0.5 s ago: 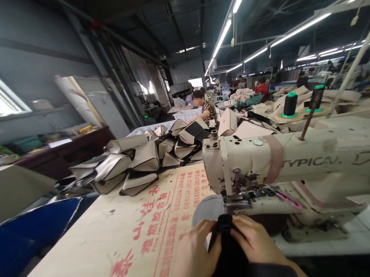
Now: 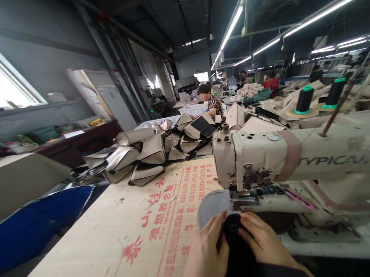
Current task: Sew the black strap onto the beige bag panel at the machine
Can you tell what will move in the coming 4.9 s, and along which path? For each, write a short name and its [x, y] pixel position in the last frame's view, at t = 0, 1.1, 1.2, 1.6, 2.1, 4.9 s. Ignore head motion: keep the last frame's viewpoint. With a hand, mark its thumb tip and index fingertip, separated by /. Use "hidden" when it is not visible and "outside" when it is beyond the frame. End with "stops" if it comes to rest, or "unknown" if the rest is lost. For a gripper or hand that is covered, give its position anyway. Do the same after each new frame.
beige bag with black lining and strap: [236, 248] [234, 240] [233, 240] [233, 243] [231, 245] [185, 229]
left hand: [223, 238]/[230, 217] [223, 227]/[233, 216] [222, 228]/[233, 213] [220, 225]/[232, 226] [226, 230]/[228, 231] [226, 213]/[222, 215]
right hand: [239, 231]/[231, 224] [239, 227]/[239, 235] [238, 226]/[239, 235] [240, 226]/[235, 220] [246, 230]/[233, 226] [234, 205]/[226, 208]

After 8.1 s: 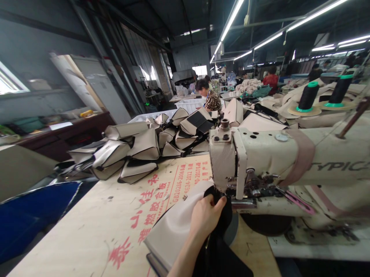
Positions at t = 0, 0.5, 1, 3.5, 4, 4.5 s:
beige bag with black lining and strap: [190, 232] [189, 233] [188, 232] [197, 227] [196, 226] [157, 245]
left hand: [223, 197]/[215, 211] [223, 198]/[214, 211] [222, 200]/[213, 213] [208, 194]/[206, 182] [213, 199]/[213, 188] [183, 259]/[185, 242]

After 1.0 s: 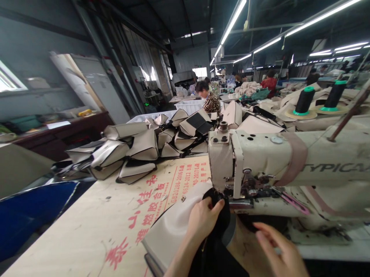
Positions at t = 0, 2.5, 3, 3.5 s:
beige bag with black lining and strap: [186, 232] [195, 228] [194, 227] [155, 245]
left hand: [220, 201]/[211, 214] [207, 195]/[204, 183] [212, 200]/[212, 189] [181, 260]/[183, 243]

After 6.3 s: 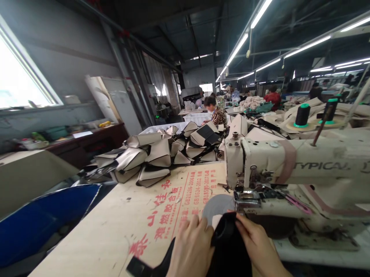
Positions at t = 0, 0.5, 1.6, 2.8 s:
beige bag with black lining and strap: [220, 250] [225, 243] [230, 239] [221, 252]
right hand: [240, 227]/[230, 215] [241, 222]/[233, 212] [244, 232]/[246, 240] [238, 221]/[234, 226]

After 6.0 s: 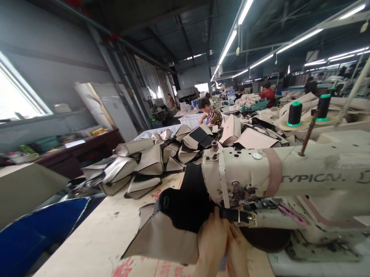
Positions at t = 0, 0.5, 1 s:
left hand: [220, 223]/[221, 218] [224, 215]/[221, 222] [221, 209]/[223, 211]

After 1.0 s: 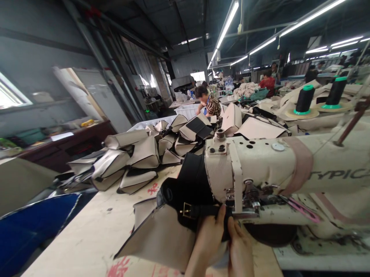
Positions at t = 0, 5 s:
beige bag with black lining and strap: [172, 222] [167, 216]
left hand: [223, 206]/[225, 208] [184, 188]/[184, 207]

